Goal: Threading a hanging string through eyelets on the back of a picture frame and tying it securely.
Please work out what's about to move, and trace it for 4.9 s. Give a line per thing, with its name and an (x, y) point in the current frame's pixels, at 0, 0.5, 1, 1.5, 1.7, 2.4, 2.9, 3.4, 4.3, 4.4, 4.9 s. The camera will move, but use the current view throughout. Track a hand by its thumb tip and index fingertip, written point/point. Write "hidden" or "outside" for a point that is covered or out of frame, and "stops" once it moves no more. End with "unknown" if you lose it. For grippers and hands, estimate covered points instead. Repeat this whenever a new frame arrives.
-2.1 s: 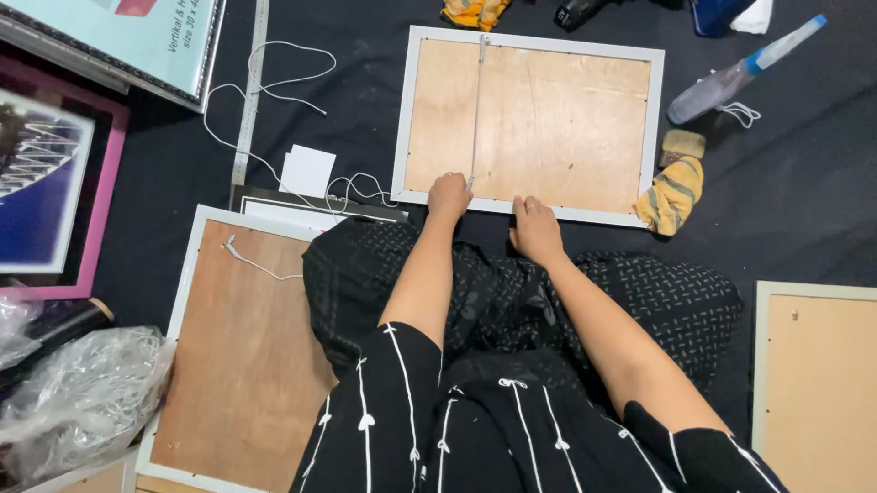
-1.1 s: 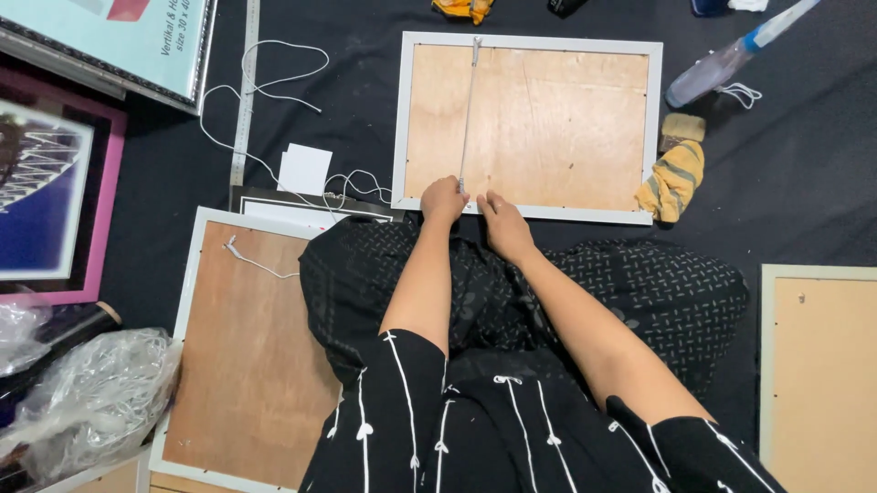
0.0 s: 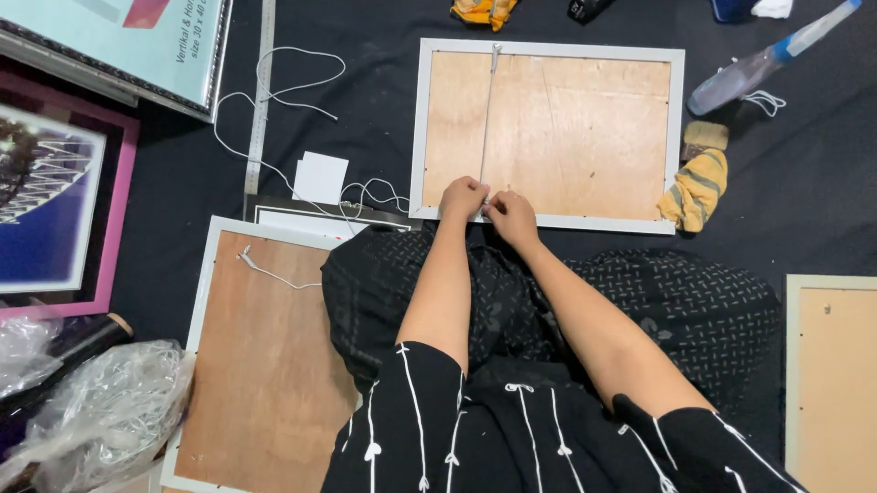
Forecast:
left hand: (490, 189)/(483, 190) (481, 206)/(486, 199) (482, 193)/(480, 190) (474, 179)/(453, 181) (475, 173)/(481, 191) (484, 202)/(479, 197) (478, 194)/(474, 195) (483, 194)/(487, 193) (484, 204)/(491, 193) stops
right hand: (486, 208)/(490, 208) (502, 195)/(495, 194) (486, 214)/(483, 198) (483, 208)/(482, 190) (484, 207)/(486, 182) (494, 178)/(483, 176) (489, 202)/(486, 183) (488, 198)/(488, 189) stops

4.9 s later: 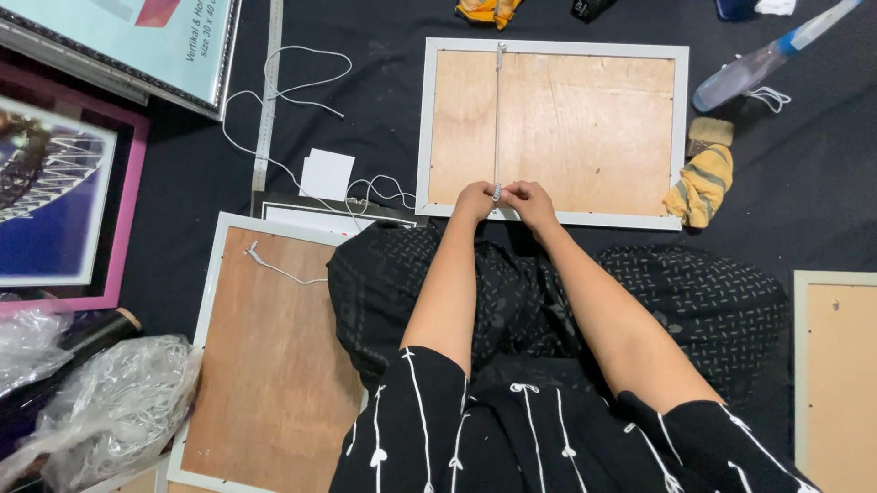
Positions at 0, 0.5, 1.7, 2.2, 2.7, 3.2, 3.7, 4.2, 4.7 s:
right hand: (493, 191)/(497, 187) (494, 182)/(495, 181) (489, 188)/(487, 184) (493, 189)/(497, 188) (495, 174)/(495, 156) (495, 192)/(487, 180) (492, 200)/(483, 181) (482, 193)/(486, 184) (496, 181)/(498, 184)

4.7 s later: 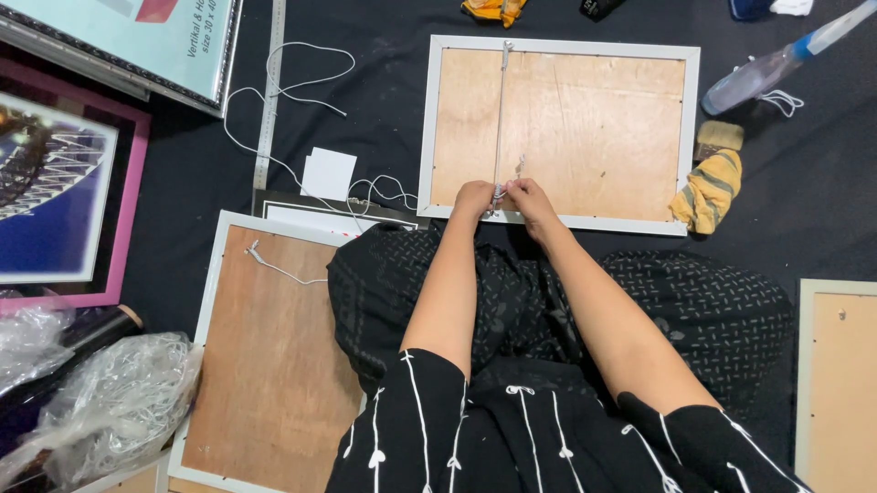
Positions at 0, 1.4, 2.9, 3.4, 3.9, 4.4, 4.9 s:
left hand: (498, 194)/(501, 191) (496, 191)/(496, 190) (492, 191)/(497, 187) (501, 199)/(498, 187) (493, 189)/(494, 189) (491, 188)/(483, 185) (495, 190)/(494, 190)
right hand: (505, 179)/(506, 181) (505, 166)/(501, 153) (507, 185)/(507, 169) (516, 174)/(516, 158) (505, 170)/(493, 152) (505, 168)/(493, 176) (510, 165)/(491, 176)

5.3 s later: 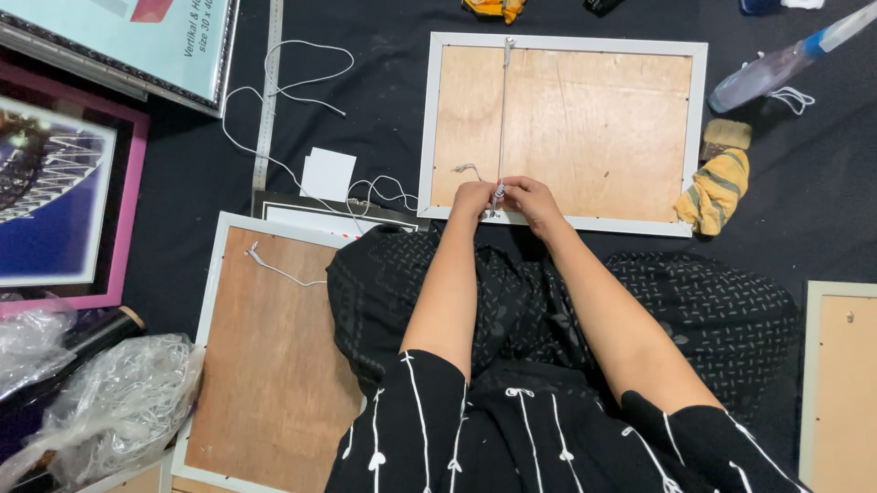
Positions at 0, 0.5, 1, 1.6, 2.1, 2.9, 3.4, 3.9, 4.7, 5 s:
right hand: (500, 187)/(499, 179) (513, 181)/(521, 169) (525, 170)/(534, 160) (495, 169)/(499, 138) (504, 188)/(502, 178) (502, 180)/(492, 180) (503, 181)/(489, 179) (508, 184)/(503, 171) (518, 178)/(527, 171) (528, 172)/(535, 164)

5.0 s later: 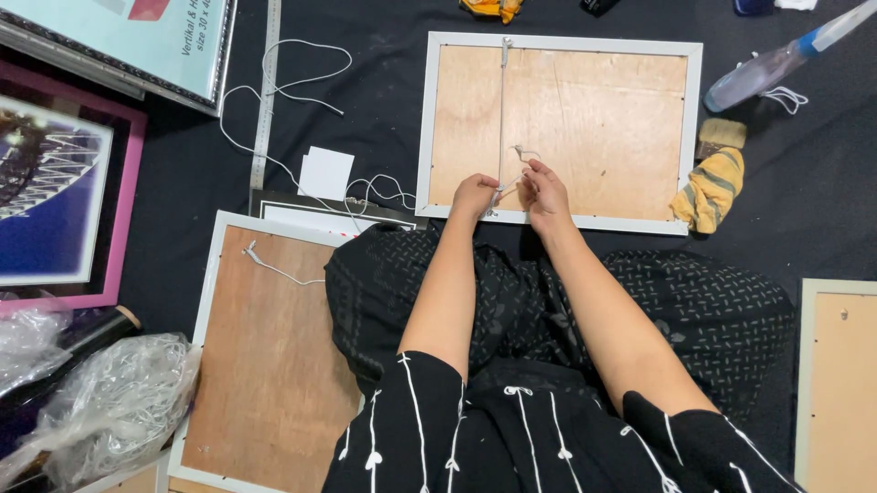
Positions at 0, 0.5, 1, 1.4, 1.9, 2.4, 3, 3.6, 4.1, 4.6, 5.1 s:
left hand: (499, 196)/(500, 187) (497, 185)/(494, 187) (496, 186)/(487, 184) (495, 187)/(493, 187) (493, 190)/(492, 192) (488, 179)/(487, 182) stops
right hand: (525, 169)/(532, 162) (498, 171)/(486, 147) (500, 182)/(494, 175) (501, 180)/(491, 174) (497, 176)/(488, 175) (495, 175)/(486, 178) (507, 177)/(492, 173) (499, 180)/(509, 170) (504, 179)/(511, 167) (511, 177)/(517, 166) (517, 174)/(521, 165)

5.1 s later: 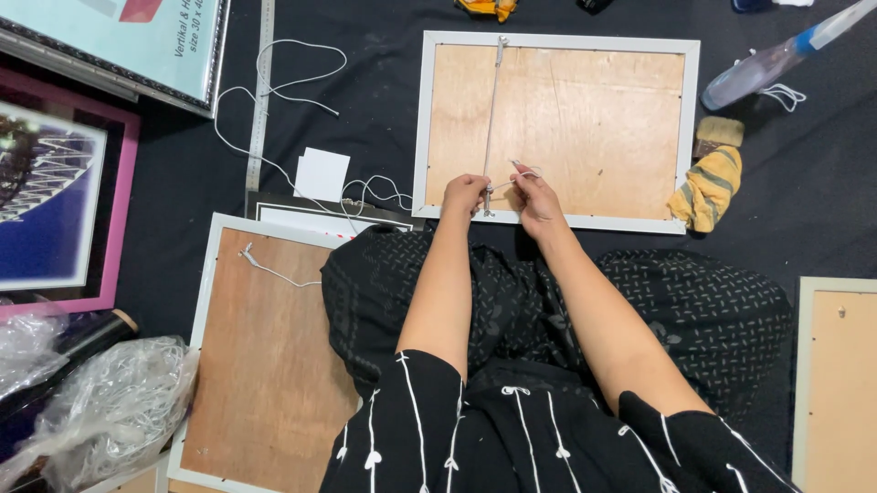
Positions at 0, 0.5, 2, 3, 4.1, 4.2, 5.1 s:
right hand: (514, 174)/(519, 164) (524, 171)/(524, 168) (495, 172)/(483, 173) (501, 171)/(489, 173) (501, 178)/(511, 167) (502, 177)/(510, 166) (519, 172)/(528, 167)

